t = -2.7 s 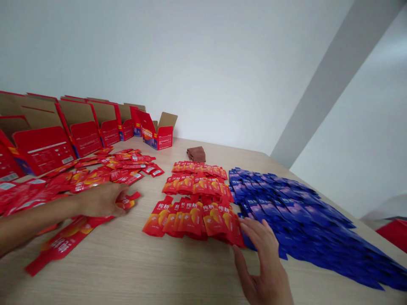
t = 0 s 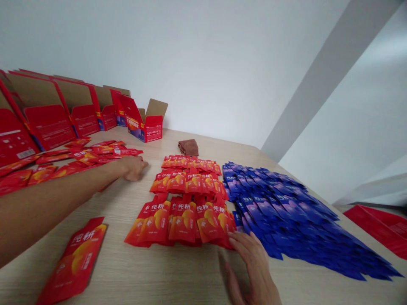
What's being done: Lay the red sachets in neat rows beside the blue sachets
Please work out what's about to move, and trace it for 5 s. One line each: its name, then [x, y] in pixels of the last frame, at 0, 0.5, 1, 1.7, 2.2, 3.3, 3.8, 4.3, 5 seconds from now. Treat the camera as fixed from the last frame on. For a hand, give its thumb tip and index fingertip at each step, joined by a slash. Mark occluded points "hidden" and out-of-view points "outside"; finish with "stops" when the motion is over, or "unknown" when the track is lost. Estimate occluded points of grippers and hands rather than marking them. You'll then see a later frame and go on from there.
red sachet: [75, 261] [75, 261] [75, 261] [75, 261] [75, 261] [75, 261] [75, 261] [91, 258] [129, 215]
red sachet: [142, 161] [143, 156] [154, 162] stops
red sachet: [131, 167] [131, 167] [132, 168] [134, 170] [139, 173] [148, 180] stops
red sachet: hidden hidden hidden hidden hidden hidden hidden [109, 167] [119, 162]
left hand: [138, 176]/[144, 171] [141, 153]/[140, 153] [152, 163]/[147, 161] [145, 165]/[138, 158] unknown

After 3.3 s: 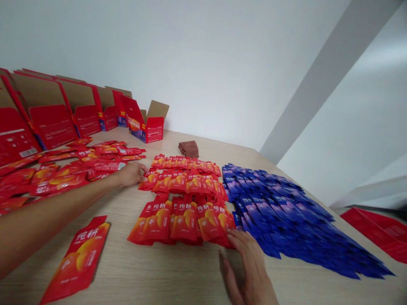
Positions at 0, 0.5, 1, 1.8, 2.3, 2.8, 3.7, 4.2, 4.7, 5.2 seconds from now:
red sachet: [78, 259] [78, 259] [94, 255] [130, 215] stops
red sachet: hidden hidden [111, 166] [120, 162] [124, 160] [155, 152] [164, 161] stops
left hand: [147, 180]/[147, 176] [143, 184]/[148, 175] [58, 300]/[113, 221] unknown

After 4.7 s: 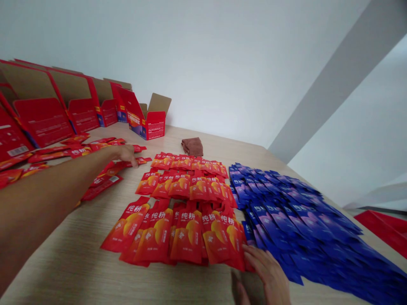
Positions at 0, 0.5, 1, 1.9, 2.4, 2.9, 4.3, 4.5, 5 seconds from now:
red sachet: [140, 161] [131, 153] [148, 186] [154, 183] stops
red sachet: hidden hidden [128, 150] [136, 148] [134, 167] [127, 209] [135, 232] stops
red sachet: hidden hidden hidden hidden hidden hidden [118, 175] [121, 174] [127, 169]
left hand: [136, 165]/[132, 161] [144, 152]/[127, 156] [164, 184]/[148, 179] [132, 152]/[131, 141] unknown

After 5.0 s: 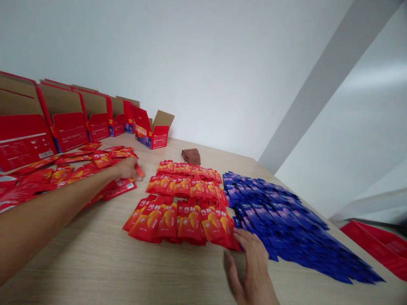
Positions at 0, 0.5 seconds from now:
left hand: [139, 178]/[136, 171] [142, 152]/[135, 151]
right hand: [231, 253]/[234, 236] [192, 235]/[185, 223]

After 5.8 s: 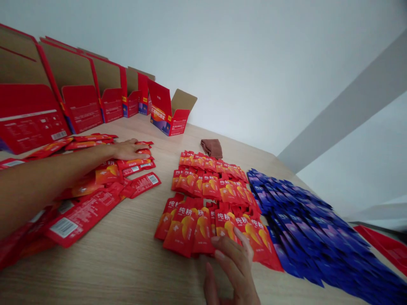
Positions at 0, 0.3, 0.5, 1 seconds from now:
red sachet: hidden [142, 153] [142, 153] [148, 135]
right hand: [216, 258]/[209, 258] [221, 267]/[216, 266] [229, 270]/[225, 266] [232, 270]/[228, 259]

